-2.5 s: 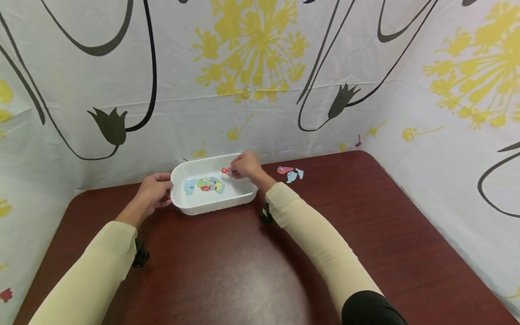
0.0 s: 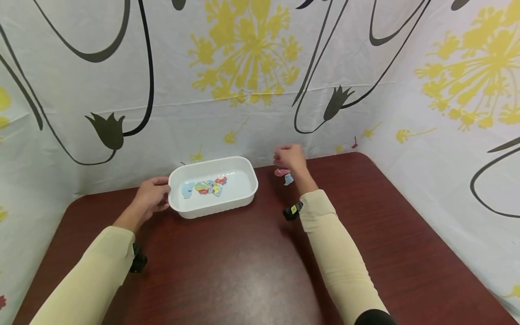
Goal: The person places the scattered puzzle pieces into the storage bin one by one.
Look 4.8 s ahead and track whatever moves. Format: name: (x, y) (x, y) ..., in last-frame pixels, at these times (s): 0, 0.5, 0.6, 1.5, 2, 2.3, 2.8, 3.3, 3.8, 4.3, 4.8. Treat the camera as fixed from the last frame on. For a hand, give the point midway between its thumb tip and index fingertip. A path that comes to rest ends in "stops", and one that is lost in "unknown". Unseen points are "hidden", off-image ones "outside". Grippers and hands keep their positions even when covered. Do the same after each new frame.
large light blue puzzle piece: (289, 179) (289, 179) (289, 179) (289, 179) (286, 177) (284, 172) (275, 165) (256, 164) (238, 172) (228, 180) (228, 184)
right hand: (279, 152) (291, 167) (292, 170) (293, 179) (296, 175) (296, 171) (286, 162) (266, 161) (249, 169) (241, 176) (240, 176)

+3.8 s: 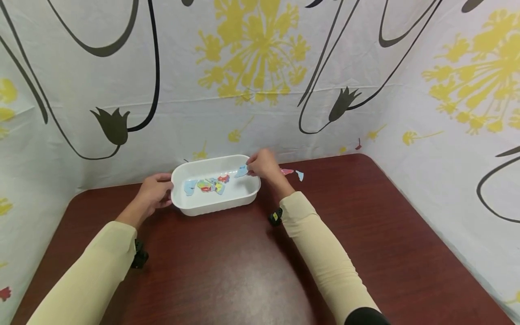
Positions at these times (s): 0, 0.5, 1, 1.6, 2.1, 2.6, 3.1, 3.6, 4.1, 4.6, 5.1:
large light blue puzzle piece: (241, 171) (231, 179) (231, 183) stops
pink puzzle piece: (285, 172) (285, 172) (285, 172) (285, 172) (285, 172) (285, 172) (283, 172) (281, 172) (280, 169) (273, 164) (254, 167)
right hand: (252, 168) (244, 175) (243, 175) (250, 170) (275, 156) (291, 164) (290, 171) (290, 174) (293, 171) (285, 163) (265, 167)

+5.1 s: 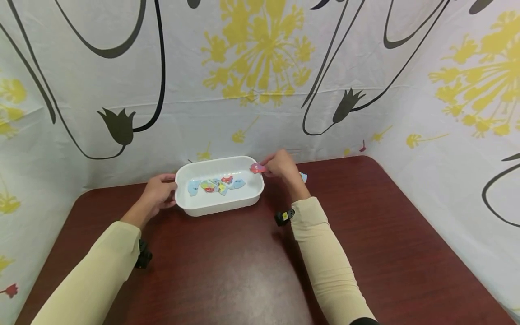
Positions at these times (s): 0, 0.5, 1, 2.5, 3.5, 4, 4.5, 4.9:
pink puzzle piece: (258, 168) (237, 178) (225, 188) (198, 201) stops
right hand: (269, 168) (250, 178) (238, 187) (216, 196) (276, 164) (300, 171) (307, 172) (306, 176)

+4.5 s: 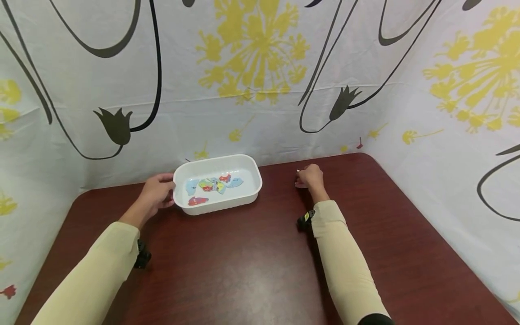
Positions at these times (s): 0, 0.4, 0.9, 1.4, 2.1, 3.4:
small light blue triangular puzzle piece: (298, 172) (297, 173) (296, 177) (283, 165) (245, 167) (214, 194)
right hand: (305, 170) (304, 174) (304, 175) (290, 160) (250, 165) (222, 193)

